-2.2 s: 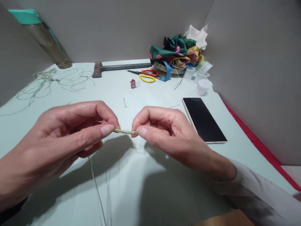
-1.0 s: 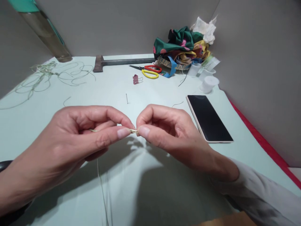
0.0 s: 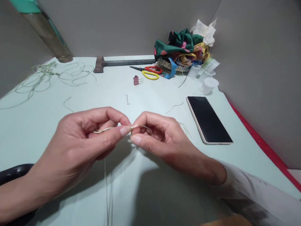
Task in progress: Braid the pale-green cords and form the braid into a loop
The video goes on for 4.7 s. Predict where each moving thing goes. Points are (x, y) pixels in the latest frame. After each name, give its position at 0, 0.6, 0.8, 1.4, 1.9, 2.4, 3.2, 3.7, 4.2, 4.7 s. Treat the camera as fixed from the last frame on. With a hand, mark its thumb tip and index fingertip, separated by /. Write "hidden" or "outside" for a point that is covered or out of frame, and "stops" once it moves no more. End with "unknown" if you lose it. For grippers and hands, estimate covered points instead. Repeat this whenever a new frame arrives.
left hand: (131, 124)/(128, 132) (129, 123)/(127, 131) (131, 124)/(128, 134) (131, 127)/(129, 137) (128, 123)/(129, 132) (127, 122)/(122, 136) (129, 125)/(125, 131) (129, 126)/(125, 131) (129, 127)/(125, 129) (125, 129)/(122, 130)
right hand: (131, 145)/(139, 142) (129, 139)/(133, 127) (128, 131)/(134, 127) (132, 130)/(139, 139) (134, 129)/(138, 136) (142, 126)/(147, 134) (142, 128)/(148, 135) (143, 127)/(148, 135) (134, 131)/(149, 136) (138, 128)/(149, 135)

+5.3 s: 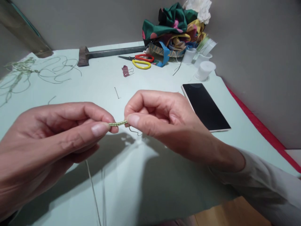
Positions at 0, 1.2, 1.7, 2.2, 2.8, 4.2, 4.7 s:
left hand: (106, 126)/(103, 128) (110, 127)/(106, 127) (113, 126)/(109, 126) (113, 128)/(108, 128) (108, 127)/(110, 122) (109, 128)/(110, 132) (107, 120)/(111, 132)
right hand: (123, 121)/(135, 129) (111, 116)/(135, 130) (122, 124)/(133, 131) (112, 123)/(135, 132) (110, 126)/(138, 133) unknown

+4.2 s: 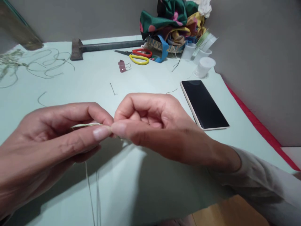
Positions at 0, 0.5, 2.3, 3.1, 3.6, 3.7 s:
pale-green braided cords: (111, 129) (109, 127) (117, 125) (117, 128) stops
left hand: (103, 128)/(104, 132) (100, 120)/(105, 132) (113, 125)/(108, 129) unknown

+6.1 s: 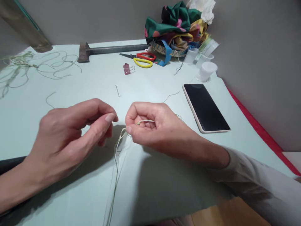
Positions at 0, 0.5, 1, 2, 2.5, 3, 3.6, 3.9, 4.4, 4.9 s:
pale-green braided cords: (125, 130) (125, 131) (125, 129) (130, 114) (141, 96) (125, 119) (121, 127) (121, 129) (122, 130) (117, 123)
right hand: (128, 134)/(134, 134) (127, 132)/(133, 133) (127, 129)/(133, 132) (131, 115)/(137, 120) (141, 100)/(151, 103) (128, 129)/(141, 126) (123, 131)/(133, 134) (123, 127)/(132, 132) (134, 132)/(135, 121) (128, 123)/(135, 124)

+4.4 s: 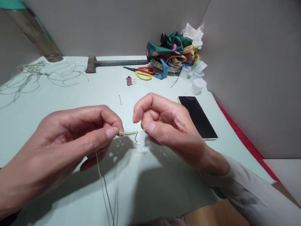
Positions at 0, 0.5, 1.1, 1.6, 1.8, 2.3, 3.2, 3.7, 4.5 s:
pale-green braided cords: (127, 133) (123, 128) (127, 123) (127, 126) (127, 124) (127, 125) (125, 125) (124, 125) (118, 125)
left hand: (116, 126)/(118, 134) (111, 123)/(111, 134) (112, 122)/(118, 129) (117, 123)/(118, 132) (117, 123)/(117, 131) (121, 128)/(122, 132) (125, 129)/(123, 130) (125, 129)/(120, 135) (123, 130)/(122, 135)
right hand: (137, 135)/(139, 126) (133, 127)/(138, 129) (131, 129)/(141, 129) (135, 132)/(138, 133) (133, 134)/(140, 131) (125, 125)/(136, 133) (124, 137)/(133, 137) (121, 142)/(130, 142) (121, 136)/(126, 143)

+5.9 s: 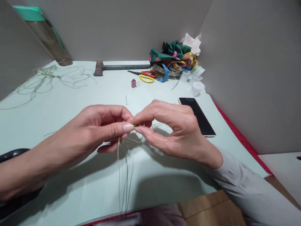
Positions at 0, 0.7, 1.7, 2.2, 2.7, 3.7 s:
left hand: (141, 126)/(133, 135) (134, 129)/(131, 137) (134, 125)/(134, 130) (130, 127)/(130, 134) unknown

